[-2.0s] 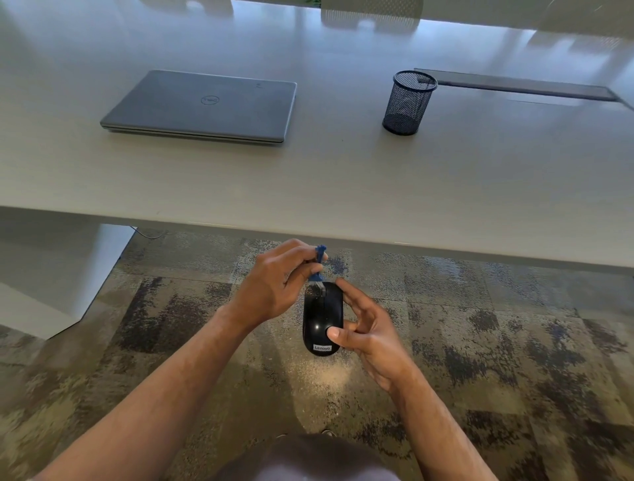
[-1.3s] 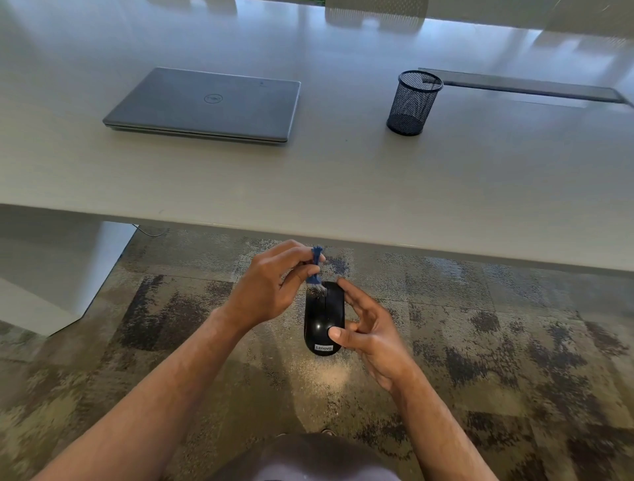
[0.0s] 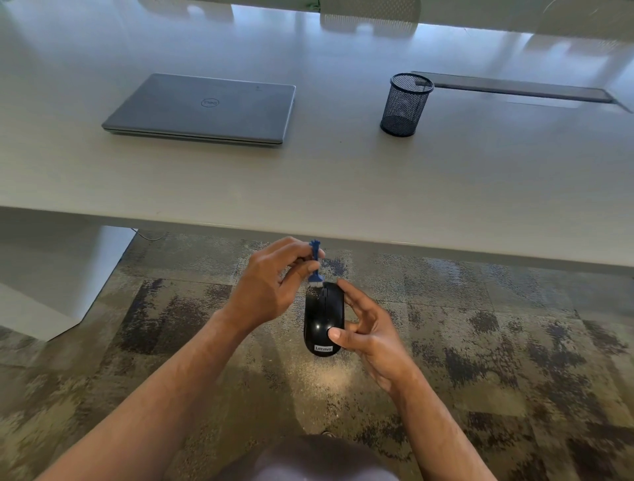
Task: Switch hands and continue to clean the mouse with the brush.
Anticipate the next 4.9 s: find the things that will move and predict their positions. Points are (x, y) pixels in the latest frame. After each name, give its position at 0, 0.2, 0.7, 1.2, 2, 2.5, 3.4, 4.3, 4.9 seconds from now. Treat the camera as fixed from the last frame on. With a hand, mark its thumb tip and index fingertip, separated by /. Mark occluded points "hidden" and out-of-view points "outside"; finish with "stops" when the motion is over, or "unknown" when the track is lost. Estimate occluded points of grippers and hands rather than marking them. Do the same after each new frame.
black computer mouse: (324, 319) (323, 320) (325, 322) (325, 324) (323, 325) (324, 328) stops
small blue cleaning brush: (315, 265) (326, 272) (328, 271) (329, 274) (305, 280) (290, 261) (317, 275) (321, 263) (329, 263)
left hand: (313, 263)/(321, 251) (324, 270)/(332, 259) (328, 269)/(335, 258) (328, 271)/(336, 259) (304, 277)/(308, 266) (293, 258)/(296, 249) (320, 267)/(323, 261) (321, 259)/(326, 253) (335, 262)/(338, 254)
right hand: (328, 340)/(336, 284) (327, 339)/(335, 285) (330, 340)/(336, 286) (330, 341)/(337, 287) (329, 346)/(335, 290) stops

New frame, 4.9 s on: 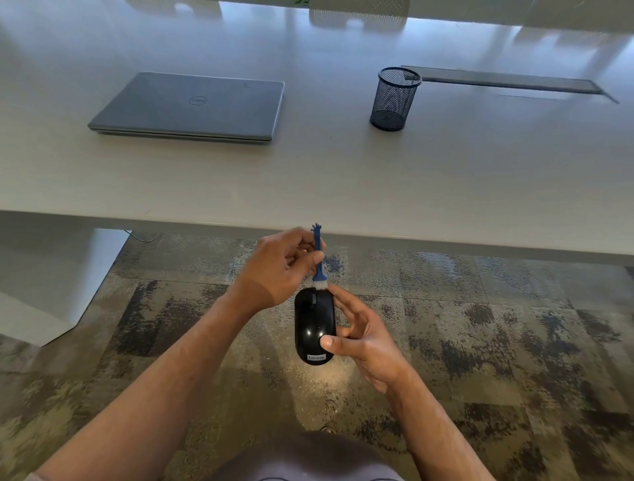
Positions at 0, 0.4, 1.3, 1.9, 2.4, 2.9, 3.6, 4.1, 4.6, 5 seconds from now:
black computer mouse: (315, 325) (315, 325) (317, 320) (316, 313) (310, 315) (309, 315) (308, 322) (311, 319) (309, 314) (305, 319)
small blue cleaning brush: (319, 258) (326, 264) (317, 257) (309, 268) (296, 260) (301, 258) (300, 267) (293, 255) (297, 261) (307, 266)
left hand: (324, 257)/(327, 249) (325, 259)/(328, 253) (320, 255)/(323, 247) (308, 264)/(312, 258) (295, 254)/(299, 247) (302, 252)/(305, 244) (303, 261)/(306, 255) (293, 252)/(297, 243) (299, 262)/(303, 251) (309, 271)/(310, 272)
right hand: (320, 345)/(324, 288) (320, 343)/(326, 287) (321, 340)/(328, 286) (319, 330)/(328, 281) (312, 336)/(319, 283) (311, 335)/(318, 283) (312, 342)/(318, 288) (315, 340)/(320, 286) (317, 333)/(316, 277) (314, 336)/(307, 281)

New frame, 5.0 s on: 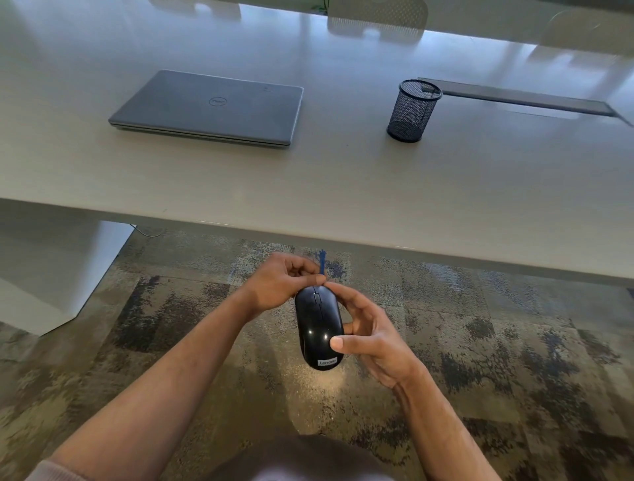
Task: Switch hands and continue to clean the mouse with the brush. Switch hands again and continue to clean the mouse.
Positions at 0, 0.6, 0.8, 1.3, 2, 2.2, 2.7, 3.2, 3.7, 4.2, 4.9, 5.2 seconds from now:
black computer mouse: (319, 327) (318, 332) (323, 325) (329, 308) (314, 301) (308, 299) (302, 294) (294, 289) (298, 291) stops
small blue cleaning brush: (322, 274) (331, 280) (339, 281) (352, 274) (353, 277) (363, 281) (367, 288) (361, 292) (360, 290) (364, 307) (363, 306) (367, 314)
left hand: (323, 278)/(325, 279) (335, 282)/(334, 289) (328, 271)/(331, 271) (322, 315)/(317, 281) (311, 309)/(307, 289) (304, 308)/(303, 288) (297, 300)/(297, 283) (289, 294)/(289, 280) (292, 294)/(295, 281) (294, 296)/(296, 284) stops
right hand: (329, 345)/(322, 289) (324, 349)/(320, 298) (327, 342)/(328, 294) (328, 325)/(340, 281) (343, 295)/(346, 276) (359, 292)/(357, 280) (364, 287)/(373, 278) (362, 294)/(365, 288) (357, 293)/(365, 287) (361, 304)/(368, 298) (355, 311)/(363, 304) (362, 317)/(369, 309)

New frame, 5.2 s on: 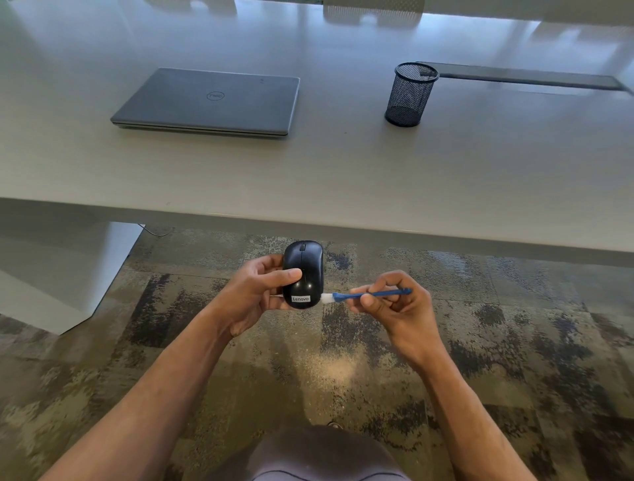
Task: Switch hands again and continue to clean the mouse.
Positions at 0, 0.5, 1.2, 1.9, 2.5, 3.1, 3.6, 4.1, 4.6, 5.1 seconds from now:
black computer mouse: (303, 275) (307, 284) (319, 292) (326, 302) (325, 306) (317, 299) (311, 289) (316, 293) (328, 302) (332, 286)
small blue cleaning brush: (367, 295) (378, 278) (386, 272) (346, 252) (338, 243) (375, 248) (371, 300) (385, 264) (374, 253) (390, 227)
left hand: (298, 278)/(299, 266) (300, 288)/(304, 269) (317, 299)/(311, 274) (325, 311)/(319, 284) (320, 317)/(317, 287) (313, 306)/(311, 282) (306, 297)/(308, 275) (312, 300)/(311, 277) (325, 308)/(319, 282) (329, 293)/(324, 268)
right hand: (362, 298)/(369, 290) (373, 281)/(381, 272) (383, 277)/(387, 271) (341, 250)/(348, 231) (338, 240)/(341, 221) (369, 248)/(379, 233) (367, 299)/(367, 291) (381, 265)/(386, 259) (369, 250)/(378, 235) (387, 224)/(400, 209)

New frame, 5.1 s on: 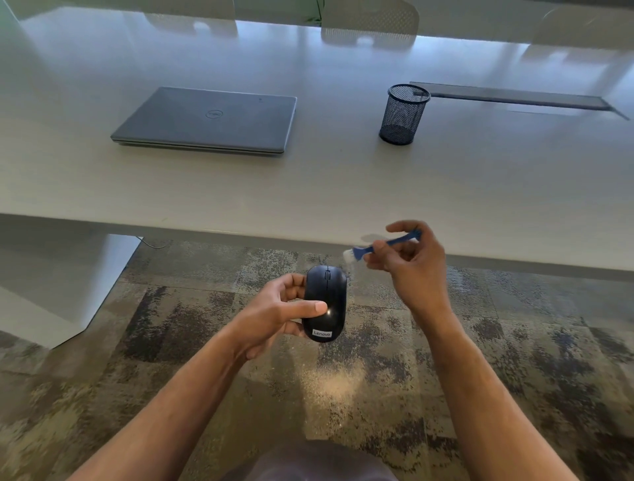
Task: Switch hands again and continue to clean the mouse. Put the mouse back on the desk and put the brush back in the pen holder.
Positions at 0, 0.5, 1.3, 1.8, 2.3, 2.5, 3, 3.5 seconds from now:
black computer mouse: (325, 303) (347, 272) (354, 171) (350, 158) stops
small blue cleaning brush: (382, 245) (412, 213) (433, 150) (422, 131) (430, 119) (436, 109) (437, 76) (404, 104)
left hand: (321, 311)/(317, 285) (347, 274)/(339, 252) (358, 165)/(352, 162) (355, 153)/(350, 151) (359, 150)/(342, 147) (354, 152)/(337, 150) (355, 148)/(331, 140) (328, 147)/(330, 140)
right hand: (379, 242)/(391, 227) (411, 206)/(426, 193) (440, 144)/(443, 140) (428, 127)/(430, 123) (438, 114)/(440, 112) (444, 103)/(446, 102) (444, 68)/(448, 63) (402, 95)/(407, 80)

